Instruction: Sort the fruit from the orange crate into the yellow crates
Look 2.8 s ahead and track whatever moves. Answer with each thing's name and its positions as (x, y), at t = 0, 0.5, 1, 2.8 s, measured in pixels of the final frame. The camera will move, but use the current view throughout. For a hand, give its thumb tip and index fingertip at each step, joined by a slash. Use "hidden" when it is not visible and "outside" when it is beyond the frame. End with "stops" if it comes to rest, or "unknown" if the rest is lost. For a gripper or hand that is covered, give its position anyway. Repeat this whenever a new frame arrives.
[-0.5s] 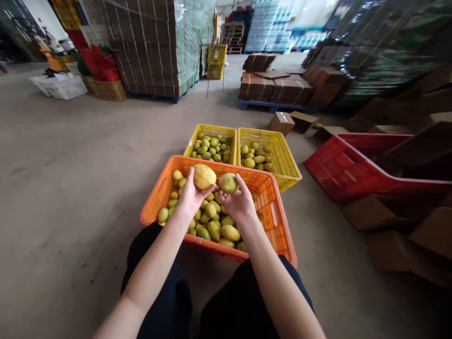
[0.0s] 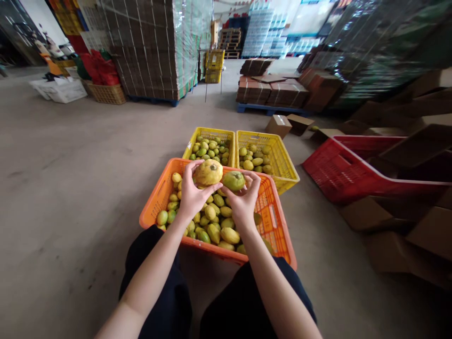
large bumpy yellow lemon: (208, 173) (204, 171) (202, 172) (167, 173)
small yellow-green lemon: (234, 181) (227, 183) (225, 183) hidden
left hand: (224, 184)/(203, 163) (210, 175)/(195, 162) (208, 177)/(196, 162) (157, 162)/(170, 157)
right hand: (221, 186)/(242, 175) (215, 191)/(236, 177) (215, 195)/(231, 174) unknown

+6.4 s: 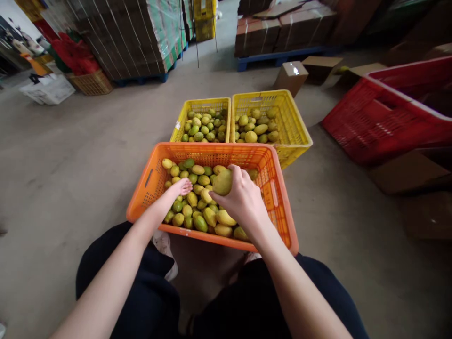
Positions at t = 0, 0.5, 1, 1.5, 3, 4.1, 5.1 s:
large smooth greenish-yellow lemon: (222, 183) (250, 181) (233, 177) (219, 170) (213, 165) (210, 173) (209, 170)
small yellow lemon: hidden hidden (186, 183) (187, 156) (189, 163) (182, 166) (179, 172)
right hand: (213, 190)/(226, 167) (237, 183)/(261, 161) (219, 183)/(236, 168) (204, 180)/(226, 155) (225, 145)/(207, 161) (215, 165)/(202, 165) (213, 155)/(210, 154)

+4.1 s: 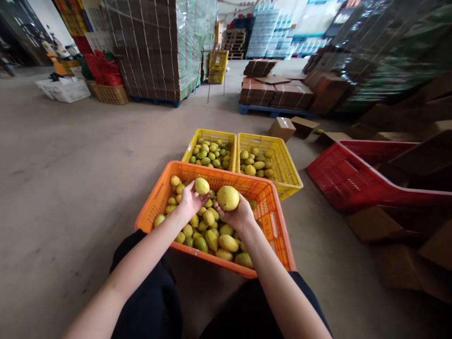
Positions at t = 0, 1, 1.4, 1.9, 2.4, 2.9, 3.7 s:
large smooth greenish-yellow lemon: (227, 198) (229, 195) (220, 190) (206, 181) (208, 200) (208, 203) (207, 187)
small yellow lemon: (202, 186) (202, 192) (209, 198) (229, 190) (235, 203) (233, 208) (228, 194)
left hand: (196, 182)/(202, 182) (199, 180)/(207, 179) (205, 185)/(214, 182) (197, 171)/(207, 171) (208, 182)/(213, 190) (209, 187)/(214, 193) (202, 176)/(213, 183)
right hand: (232, 191)/(222, 189) (236, 183)/(232, 182) (213, 195)/(208, 184) (226, 192)/(233, 182) (233, 183)/(226, 202) (228, 194)/(228, 203) (227, 182)/(225, 185)

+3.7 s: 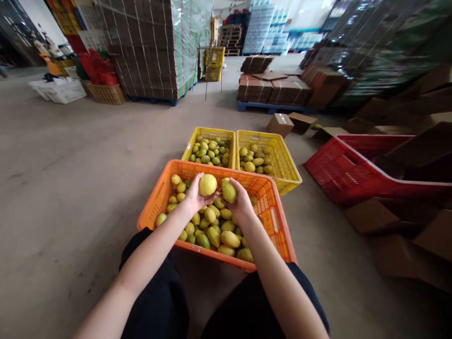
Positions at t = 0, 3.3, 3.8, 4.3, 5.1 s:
round green lemon: (161, 219) (161, 219) hidden hidden (231, 196)
left hand: (202, 174)/(214, 181) (232, 161)/(232, 162) (181, 211)/(178, 210) (174, 231)/(176, 217) (206, 190)/(206, 191)
right hand: (228, 180)/(226, 183) (205, 244)/(204, 237) (200, 244)/(197, 243) (205, 236)/(202, 234) (240, 187)/(235, 191)

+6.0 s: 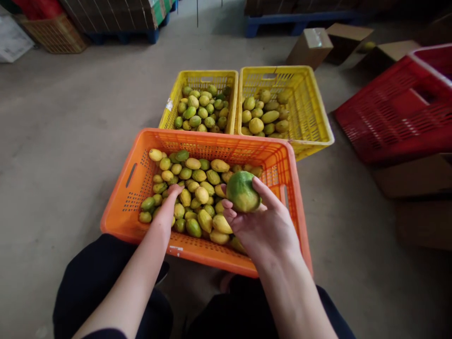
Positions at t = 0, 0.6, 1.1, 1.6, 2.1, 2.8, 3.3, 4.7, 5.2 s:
round green lemon: (243, 191) (246, 190) (236, 216) (214, 265) (208, 265) (200, 216) (198, 196) (202, 211) (202, 214)
oblong yellow lemon with green tinge: hidden hidden (163, 154) (158, 199) (168, 207) (164, 192) (163, 177) (152, 182) (153, 180)
right hand: (249, 177)/(241, 178) (252, 173)/(243, 174) (226, 193)/(231, 182) (212, 231)/(216, 200) (237, 194)/(209, 199) (227, 169)/(204, 182) (216, 164)/(206, 168) (226, 176)/(212, 163) (225, 178)/(213, 163)

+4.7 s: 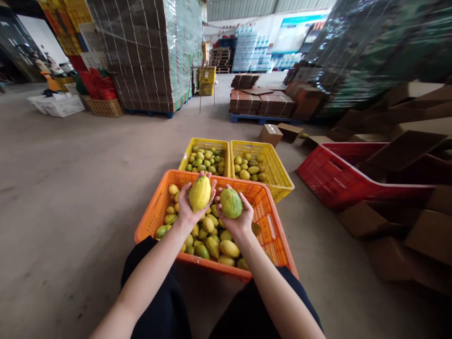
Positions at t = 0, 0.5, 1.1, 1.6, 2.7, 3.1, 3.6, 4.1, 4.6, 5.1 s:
round green lemon: (230, 202) (230, 204) (230, 204) (222, 199) (231, 209) (232, 215) (219, 209) (207, 203) (197, 198) (198, 188)
oblong yellow lemon with green tinge: (200, 193) (198, 193) (198, 195) (194, 195) (197, 203) (196, 206) (211, 205) (198, 217) (227, 208) (230, 197)
left hand: (194, 182)/(202, 173) (191, 182)/(199, 173) (192, 182)/(200, 175) (184, 188)/(191, 186) (192, 183)/(200, 184) (187, 183)/(199, 185) (207, 190)/(213, 188) unknown
right hand: (237, 192)/(230, 186) (236, 193)/(230, 187) (235, 193)/(229, 188) (228, 193)/(221, 189) (237, 194)/(226, 193) (236, 195)/(226, 201) (215, 196)/(215, 189) (192, 223)/(195, 205) (231, 192)/(225, 193) (235, 188)/(228, 184)

